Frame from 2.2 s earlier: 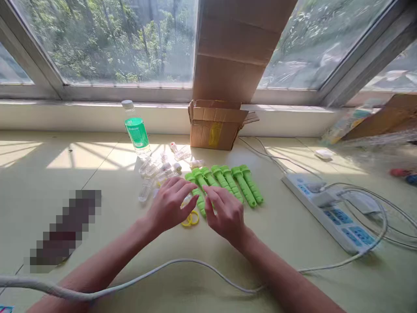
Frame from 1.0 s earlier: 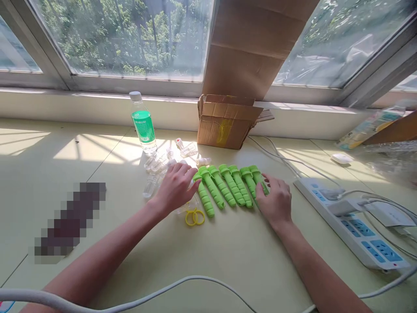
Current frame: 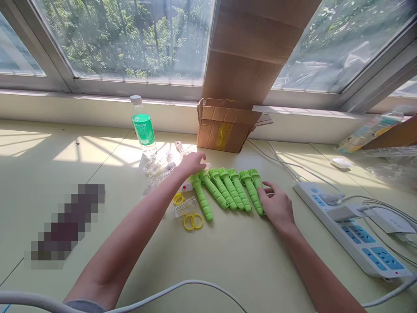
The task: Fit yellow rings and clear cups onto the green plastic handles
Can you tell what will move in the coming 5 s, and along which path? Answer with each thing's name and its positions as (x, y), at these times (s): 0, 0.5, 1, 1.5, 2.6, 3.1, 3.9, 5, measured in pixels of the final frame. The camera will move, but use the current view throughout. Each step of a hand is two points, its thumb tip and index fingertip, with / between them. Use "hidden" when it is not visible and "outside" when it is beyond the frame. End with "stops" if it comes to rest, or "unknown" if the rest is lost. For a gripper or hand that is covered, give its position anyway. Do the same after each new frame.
green ribbed plastic handle: (261, 187) (273, 181) (232, 182) (226, 204) (213, 195) (212, 197) (213, 197) (216, 196)
yellow plastic ring: (189, 223) (189, 223) (191, 211) (192, 198) (193, 182) (197, 184) stops
left hand: (206, 165)/(204, 159) (207, 195)/(208, 186) (194, 229)/(198, 220) (193, 206)/(199, 191) (194, 178)/(198, 182) (198, 184)/(201, 183) (204, 194)/(194, 190) (203, 195)/(200, 188)
right hand: (259, 188)/(262, 184) (275, 185)/(273, 177) (239, 191)/(234, 178) (233, 219)/(230, 200) (217, 208)/(214, 192) (218, 208)/(212, 193) (218, 208)/(213, 194) (221, 208)/(214, 193)

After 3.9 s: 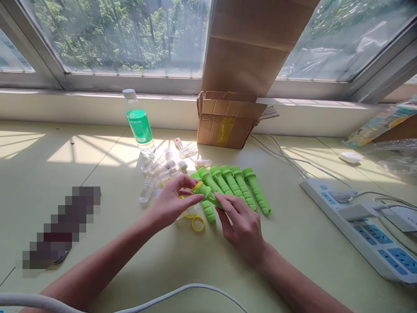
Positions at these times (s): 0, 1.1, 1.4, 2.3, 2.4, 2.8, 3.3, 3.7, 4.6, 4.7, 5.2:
green ribbed plastic handle: (216, 200) (217, 200) (217, 202) (219, 201) (219, 201) (219, 203) (219, 204) (220, 205) stops
left hand: (205, 196)/(195, 191) (205, 196)/(201, 189) (206, 196)/(199, 192) (203, 197)/(201, 194) (203, 197)/(201, 194) (205, 198)/(200, 193) (204, 199)/(198, 198) stops

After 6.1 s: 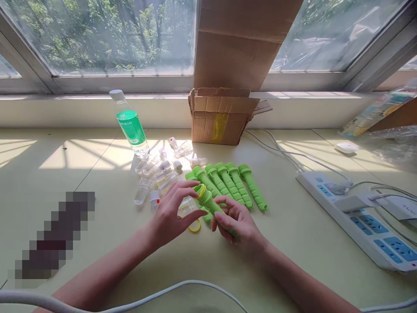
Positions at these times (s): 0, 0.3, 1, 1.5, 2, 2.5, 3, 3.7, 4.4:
right hand: (215, 213)/(211, 205) (216, 209)/(210, 211) (212, 214)/(209, 209) (211, 215)/(211, 209) (211, 213)/(207, 214) (210, 214)/(209, 210) (210, 214)/(207, 208) (207, 218)/(211, 212) (207, 218)/(209, 212)

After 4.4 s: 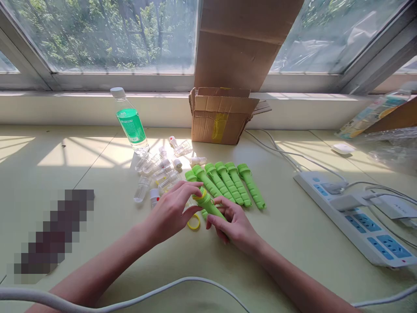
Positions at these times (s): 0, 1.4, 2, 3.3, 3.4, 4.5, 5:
green ribbed plastic handle: (214, 211) (217, 216) (217, 217) (218, 215) (218, 215) (218, 216) (219, 219)
right hand: (207, 216)/(209, 210) (212, 210)/(207, 209) (213, 209)/(208, 219) (209, 217)/(210, 212) (209, 217)/(212, 213) (209, 216)/(210, 210) (210, 215)/(207, 212)

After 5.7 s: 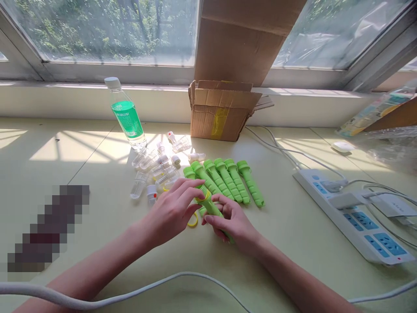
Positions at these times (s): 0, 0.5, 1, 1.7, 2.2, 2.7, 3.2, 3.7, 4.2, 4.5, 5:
right hand: (205, 215)/(207, 209) (208, 212)/(207, 212) (212, 207)/(206, 212) (207, 212)/(205, 213) (212, 206)/(207, 214) (212, 208)/(207, 216) (213, 205)/(210, 220) (213, 207)/(207, 212) (213, 206)/(208, 217) (207, 216)/(207, 209) (214, 205)/(206, 215)

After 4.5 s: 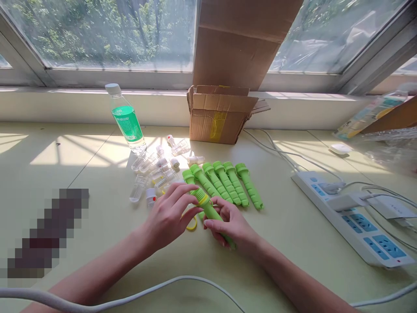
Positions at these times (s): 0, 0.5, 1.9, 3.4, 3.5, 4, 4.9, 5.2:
green ribbed plastic handle: (214, 217) (214, 219) (222, 210) (221, 211) (221, 211) (221, 211) (219, 212) (215, 203)
yellow plastic ring: (203, 200) (203, 200) (212, 189) (212, 189) (212, 189) (212, 190) (210, 192) (207, 199)
left hand: (197, 208)/(197, 207) (198, 209)/(194, 208) (169, 188)/(169, 186) (171, 191)/(175, 188) (171, 192)/(176, 189) (170, 192)/(177, 190) (172, 188)/(170, 182) (176, 193)/(169, 189)
right hand: (205, 219)/(205, 212) (212, 208)/(205, 218) (221, 199)/(210, 201) (220, 199)/(210, 203) (220, 199)/(210, 203) (219, 199)/(209, 202) (217, 203)/(210, 208) (212, 210)/(205, 197)

